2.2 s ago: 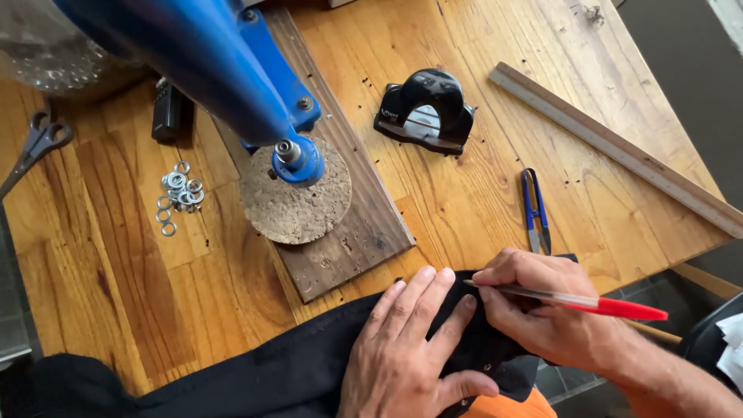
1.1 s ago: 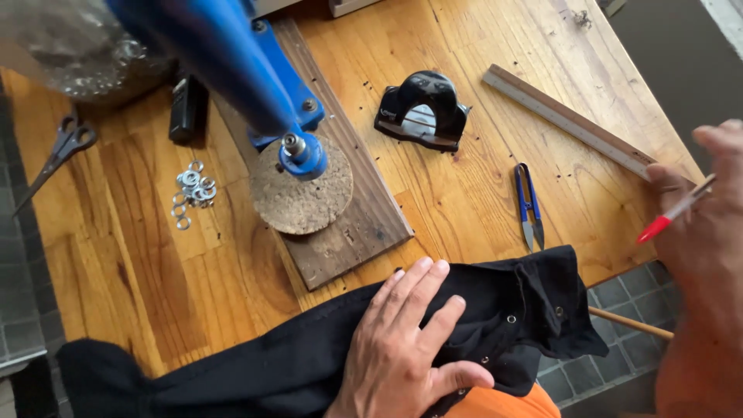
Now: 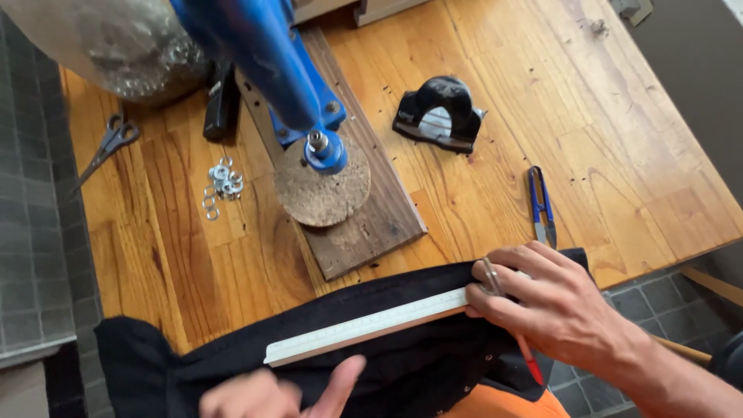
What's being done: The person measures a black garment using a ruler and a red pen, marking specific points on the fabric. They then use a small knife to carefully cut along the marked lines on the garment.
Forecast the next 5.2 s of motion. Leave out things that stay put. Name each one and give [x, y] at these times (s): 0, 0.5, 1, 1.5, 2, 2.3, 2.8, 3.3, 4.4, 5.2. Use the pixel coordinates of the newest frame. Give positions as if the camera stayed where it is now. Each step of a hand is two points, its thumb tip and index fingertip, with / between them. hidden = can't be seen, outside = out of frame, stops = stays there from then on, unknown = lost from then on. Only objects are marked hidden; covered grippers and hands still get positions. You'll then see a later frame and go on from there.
clear ballpoint pen with red cap: [513, 323] [552, 303] [537, 296] [542, 288] [543, 285] [542, 285] [543, 285] [543, 286] [542, 283] [465, 220]
white triangular scale ruler: [395, 319] [360, 316] [350, 318] [363, 305] [361, 304] [360, 304] [359, 304] [357, 301] [357, 297] [346, 299]
right hand: [468, 310]/[473, 293] [501, 303]/[507, 283] [531, 284]/[488, 261] [501, 288]/[486, 256] [501, 283]/[486, 253] [501, 282]/[486, 254] [503, 282]/[486, 253] [502, 281]/[486, 254] [501, 280]/[487, 254] [435, 258]/[438, 266]

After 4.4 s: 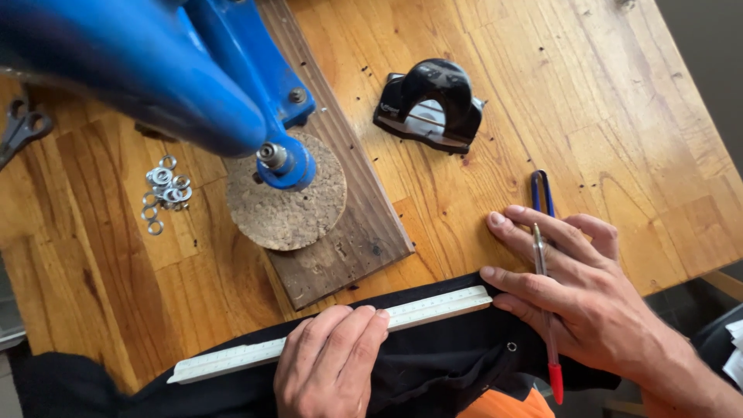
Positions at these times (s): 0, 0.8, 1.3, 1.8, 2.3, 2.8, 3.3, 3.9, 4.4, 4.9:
clear ballpoint pen with red cap: [547, 311] [462, 242] [466, 267] [467, 270] [468, 280] [535, 297] [500, 279] [525, 333] [523, 328] [516, 324]
white triangular scale ruler: [333, 334] [320, 344] [319, 339] [322, 339] [324, 338] [328, 335] [322, 352] [313, 340] [320, 334] [322, 336]
left hand: [375, 322]/[386, 317] [362, 327]/[377, 321] [371, 319]/[378, 318] [367, 323]/[379, 318] [366, 321]/[379, 318] [367, 327]/[377, 320] [345, 341]/[331, 327] [327, 337]/[323, 340] [342, 331]/[335, 327] [343, 330]/[337, 332]
right hand: [499, 303]/[483, 274] [425, 289]/[428, 293] [422, 300]/[428, 299] [423, 302]/[428, 302] [423, 302]/[427, 301] [439, 306]/[422, 297] [428, 295]/[411, 286] [466, 332]/[468, 300] [469, 306]/[466, 282] [468, 311]/[472, 296]

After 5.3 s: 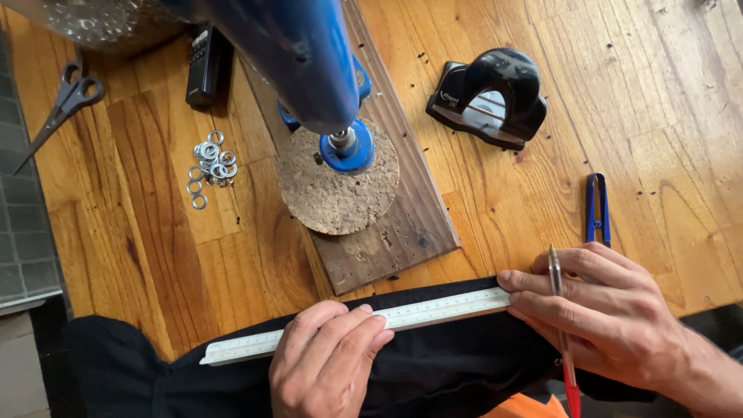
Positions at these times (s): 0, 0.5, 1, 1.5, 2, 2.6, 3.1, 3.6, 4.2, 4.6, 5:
clear ballpoint pen with red cap: [564, 332] [563, 335] [572, 333] [572, 331] [569, 332] [614, 346] [486, 277] [482, 303] [481, 305] [483, 309] [483, 315]
left hand: [386, 322]/[380, 321] [387, 322]/[379, 319] [394, 323]/[379, 318] [392, 322]/[377, 318] [369, 324]/[365, 322] [366, 318]/[361, 324] stops
right hand: [525, 319]/[515, 303] [520, 317]/[513, 303] [522, 312]/[517, 302] [523, 312]/[518, 302] [521, 307]/[513, 299] [556, 334]/[508, 266] [426, 303]/[423, 297] [420, 313]/[414, 303] stops

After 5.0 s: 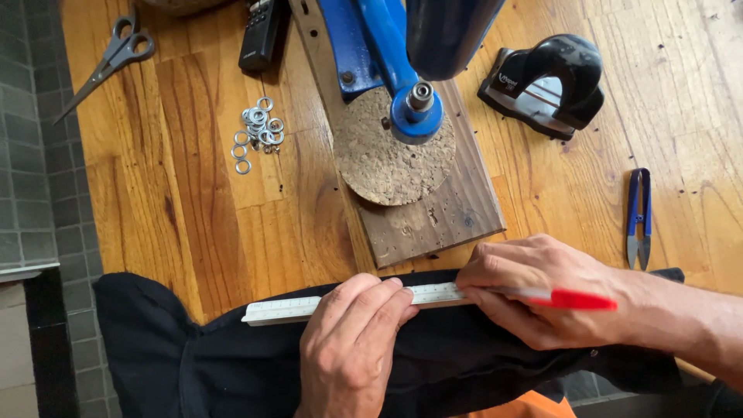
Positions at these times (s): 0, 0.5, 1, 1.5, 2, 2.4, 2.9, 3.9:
clear ballpoint pen with red cap: [534, 295] [535, 339] [525, 336] [521, 336] [597, 323] [497, 289] [714, 255] [495, 295]
left hand: [413, 293]/[407, 295] [415, 294]/[409, 297] [356, 305]/[340, 293] [360, 307]/[358, 301] [364, 297]/[363, 303] stops
right hand: [469, 294]/[460, 286] [504, 322]/[487, 298] [507, 319]/[484, 289] [509, 315]/[481, 290] [528, 312]/[486, 271] [424, 295]/[419, 284] [741, 248]/[731, 270] [424, 298]/[424, 288]

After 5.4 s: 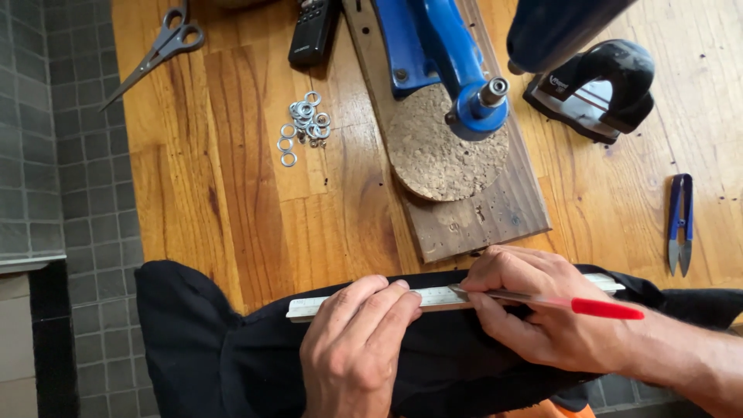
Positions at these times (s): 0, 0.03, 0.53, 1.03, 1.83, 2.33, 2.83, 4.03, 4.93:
clear ballpoint pen with red cap: [548, 302] [548, 301] [548, 306] [545, 306] [535, 331] [558, 351] [482, 296] stops
left hand: [413, 290]/[414, 298] [413, 291]/[414, 299] [412, 293]/[412, 298] [412, 291]/[414, 298] [388, 300]/[380, 295] [371, 294]/[369, 303] stops
right hand: [473, 303]/[470, 291] [474, 301]/[469, 289] [473, 303]/[464, 292] [473, 299]/[463, 290] [507, 329]/[485, 299] [498, 332]/[460, 274] [417, 301]/[414, 295] stops

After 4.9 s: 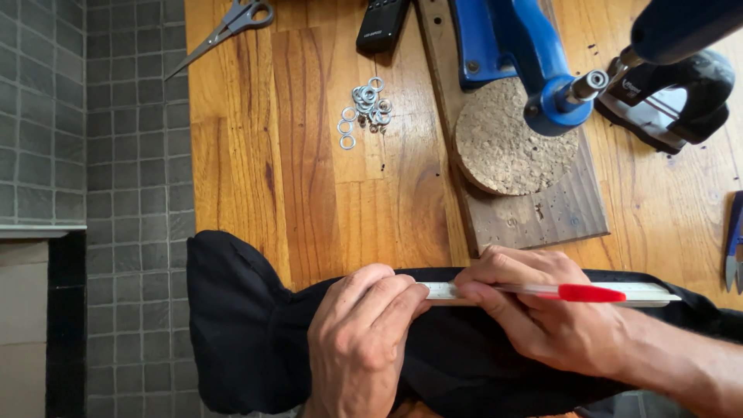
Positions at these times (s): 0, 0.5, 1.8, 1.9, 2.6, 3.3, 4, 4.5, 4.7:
clear ballpoint pen with red cap: [539, 290] [513, 330] [504, 323] [503, 321] [501, 320] [537, 327] [466, 263] [467, 279] [464, 289]
white triangular scale ruler: [504, 294] [523, 296] [521, 289] [519, 288] [513, 289] [513, 293] [505, 288] stops
left hand: [425, 282]/[422, 293] [405, 296]/[394, 279] [374, 297]/[363, 275] [368, 288]/[362, 277] [366, 281]/[359, 276] stops
right hand: [471, 293]/[464, 288] [492, 317]/[465, 299] [483, 315]/[467, 291] [483, 315]/[467, 289] [476, 312]/[461, 292] [482, 308]/[449, 256] [410, 273]/[416, 271] [408, 280]/[419, 279] [405, 280]/[415, 280]

